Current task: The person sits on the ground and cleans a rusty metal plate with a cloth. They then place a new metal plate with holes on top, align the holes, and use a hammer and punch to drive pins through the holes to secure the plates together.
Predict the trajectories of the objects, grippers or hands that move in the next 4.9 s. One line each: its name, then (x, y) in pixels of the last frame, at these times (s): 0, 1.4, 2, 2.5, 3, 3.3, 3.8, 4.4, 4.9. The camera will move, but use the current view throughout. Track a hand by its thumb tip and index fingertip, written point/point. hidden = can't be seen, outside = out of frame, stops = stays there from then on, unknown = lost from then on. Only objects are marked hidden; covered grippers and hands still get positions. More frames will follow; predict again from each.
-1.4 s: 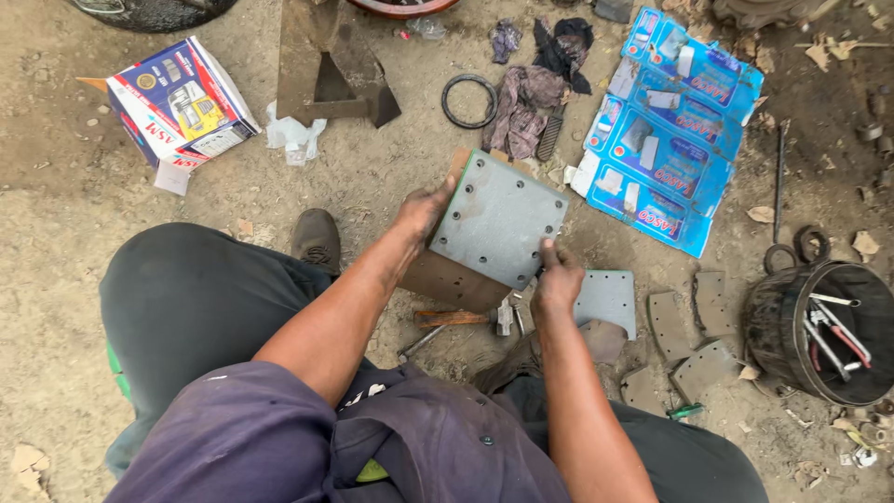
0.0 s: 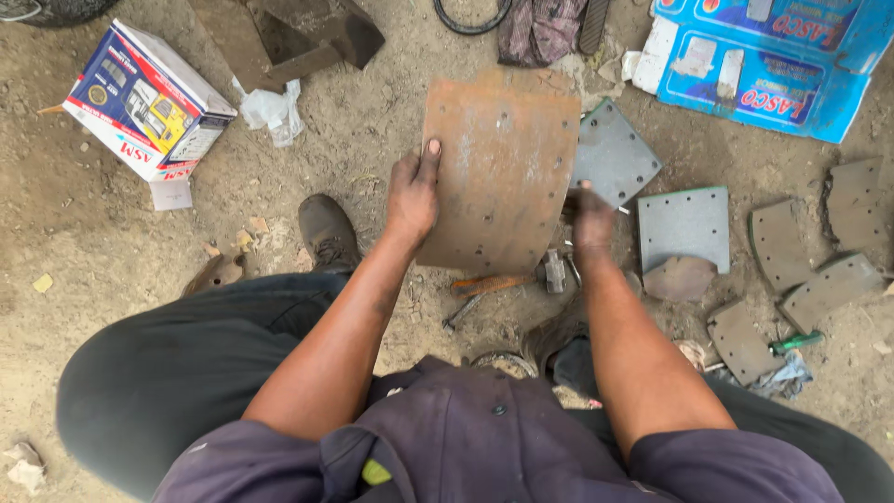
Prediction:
grey brake lining plate with holes: (613, 154) (588, 164) stops
rusty curved brake shoe: (496, 175) (467, 276) (465, 270) (472, 270) (460, 281) (453, 284) (449, 286) (460, 299) (449, 316)
steel punch: (573, 270) (573, 270) (573, 270) (571, 258) (578, 270) (588, 272) (579, 261) (522, 250) (511, 247)
left hand: (434, 143)/(440, 169) (414, 243)/(418, 262) (440, 256)/(429, 256) (449, 262)/(442, 255) (454, 253)/(442, 244) (451, 246)/(422, 238) (451, 255)/(415, 251) (475, 233)/(483, 200) (514, 250)/(515, 240)
right hand: (587, 184)/(571, 190) (511, 300)/(505, 317) (553, 270)/(537, 278) (575, 265)/(590, 260) (575, 269)/(594, 263) (584, 266)/(603, 264) (575, 261)/(598, 260) (544, 221)/(552, 214) (516, 234)/(528, 232)

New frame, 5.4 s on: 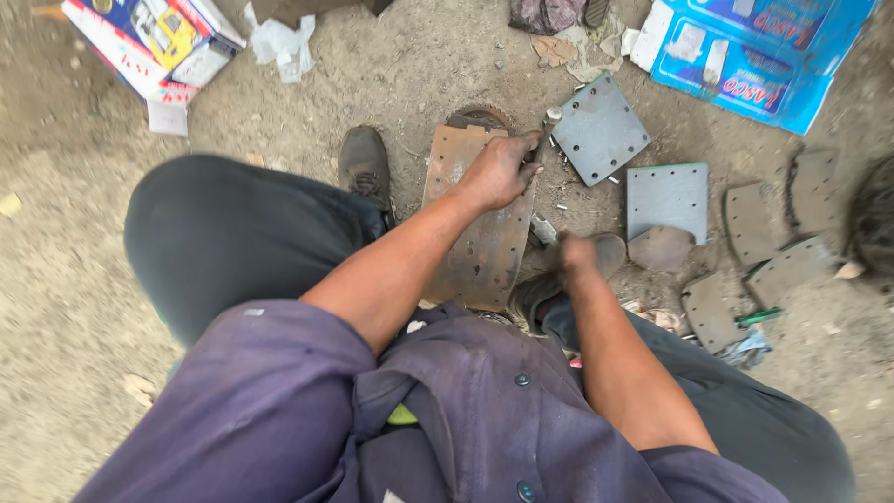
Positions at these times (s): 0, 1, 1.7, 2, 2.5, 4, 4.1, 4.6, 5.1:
rusty curved brake shoe: (478, 224) (478, 224) (478, 224) (478, 224) (478, 224) (478, 224) (478, 224) (478, 224) (514, 227)
hammer with orange handle: (543, 232) (676, 197) (700, 249) (831, 359) (679, 247) (630, 271) (630, 262) (640, 269) (642, 269)
steel punch: (543, 136) (542, 153) (563, 154) (571, 166) (556, 156) (624, 248) (625, 242) (640, 238) (639, 240)
rusty gear with metal block: (479, 119) (479, 119) (479, 119) (479, 119) (479, 119) (486, 153) (486, 154) (357, 60) (343, 56)
left hand: (541, 168)/(545, 142) (575, 156)/(552, 173) (583, 165)/(566, 178) (592, 166)/(568, 174) (576, 156)/(556, 162) (499, 162)/(492, 130) (501, 161)/(493, 131) (397, 69)/(362, 40) (520, 201)/(504, 200)
right hand: (562, 218)/(555, 234) (662, 174)/(655, 193) (695, 213)/(669, 226) (846, 214)/(798, 216) (668, 217)/(655, 230) (641, 237)/(624, 243) (642, 234)/(627, 239) (657, 234)/(646, 232) (655, 229)/(643, 232)

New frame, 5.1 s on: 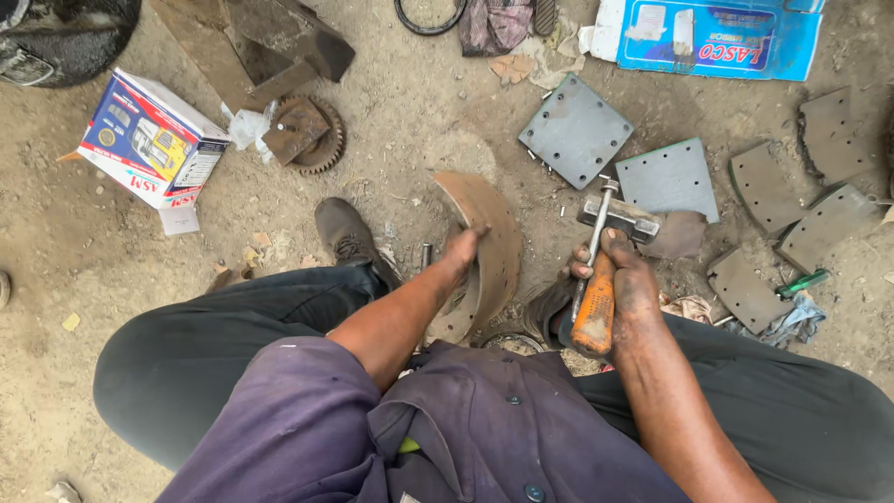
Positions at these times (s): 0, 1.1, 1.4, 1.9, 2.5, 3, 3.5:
rusty curved brake shoe: (485, 254) (458, 238) stops
hammer with orange handle: (605, 272) (583, 261) (552, 256) (573, 249) (566, 254) (761, 173) (594, 165)
steel punch: (594, 245) (567, 236) (522, 241) (470, 179) (483, 181) (481, 171) (501, 197)
left hand: (489, 224)/(480, 224) (452, 182)/(430, 192) (530, 217)/(523, 225) (486, 183)/(469, 182) (494, 189)/(485, 185) (480, 191)/(485, 169) (490, 214)/(500, 202)
right hand: (609, 228)/(598, 234) (574, 236)/(570, 234) (530, 254)/(542, 238) (554, 238)/(559, 226) (548, 241)/(554, 233) (662, 169)/(664, 136) (576, 169)/(582, 176)

